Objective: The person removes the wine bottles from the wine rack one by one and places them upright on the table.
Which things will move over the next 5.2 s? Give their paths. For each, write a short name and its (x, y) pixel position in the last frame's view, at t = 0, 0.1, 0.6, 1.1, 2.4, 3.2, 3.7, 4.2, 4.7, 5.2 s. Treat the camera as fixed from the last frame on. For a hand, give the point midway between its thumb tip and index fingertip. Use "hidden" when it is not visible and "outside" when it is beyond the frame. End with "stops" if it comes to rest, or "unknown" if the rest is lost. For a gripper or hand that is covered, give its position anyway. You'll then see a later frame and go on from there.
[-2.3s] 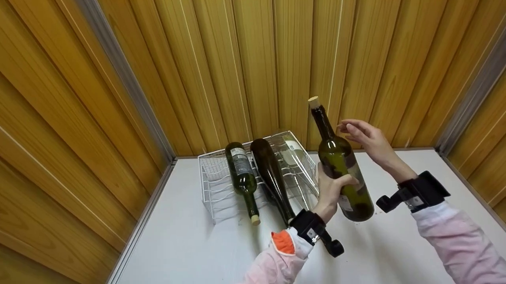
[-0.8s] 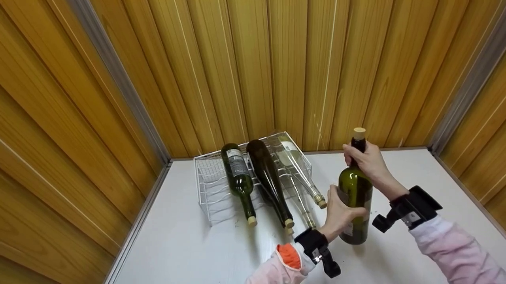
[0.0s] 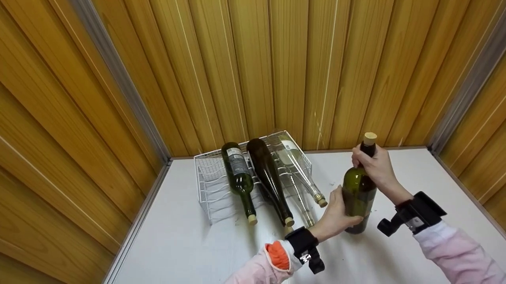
dark green wine bottle with dark label: (360, 189) (360, 188) (361, 182) (364, 164) (358, 155) stops
left hand: (357, 203) (357, 205) (352, 216) (347, 222) (345, 225) (344, 225) (343, 224) (343, 224) (343, 223) (340, 214)
right hand: (358, 156) (359, 155) (362, 150) (368, 135) (366, 128) (363, 124) (363, 124) (371, 115) (363, 115) (331, 159)

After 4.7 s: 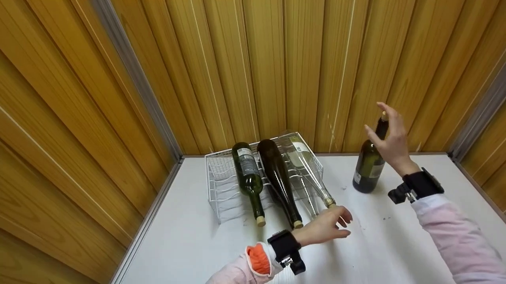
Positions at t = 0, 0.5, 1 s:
left hand: (353, 229) (351, 220) (321, 191)
right hand: (378, 118) (343, 163) (345, 181)

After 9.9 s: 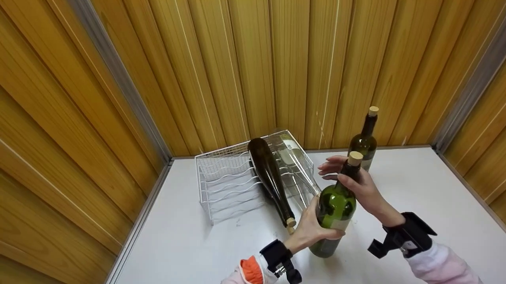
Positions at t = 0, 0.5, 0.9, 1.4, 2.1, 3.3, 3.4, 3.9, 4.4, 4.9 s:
green wine bottle with cream and grey label: (335, 211) (335, 211) (335, 213) (339, 217) (360, 213) (395, 162) (395, 159) (392, 155) (389, 156) (388, 154)
left hand: (341, 218) (340, 219) (340, 220) (344, 222) (342, 226) (339, 234) stops
right hand: (337, 169) (337, 177) (340, 181) (345, 182) (367, 174) (406, 126) (407, 124) (405, 121) (402, 122) (399, 120)

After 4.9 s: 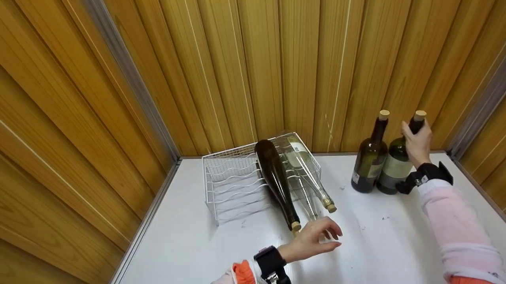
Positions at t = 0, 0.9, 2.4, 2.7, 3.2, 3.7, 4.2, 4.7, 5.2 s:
left hand: (344, 242) (343, 242) (345, 243) (346, 243) (332, 217) (294, 182) (274, 168) (275, 164) (277, 165)
right hand: (410, 125) (409, 122) (367, 136) (344, 163) (343, 177) (345, 179) (346, 179) stops

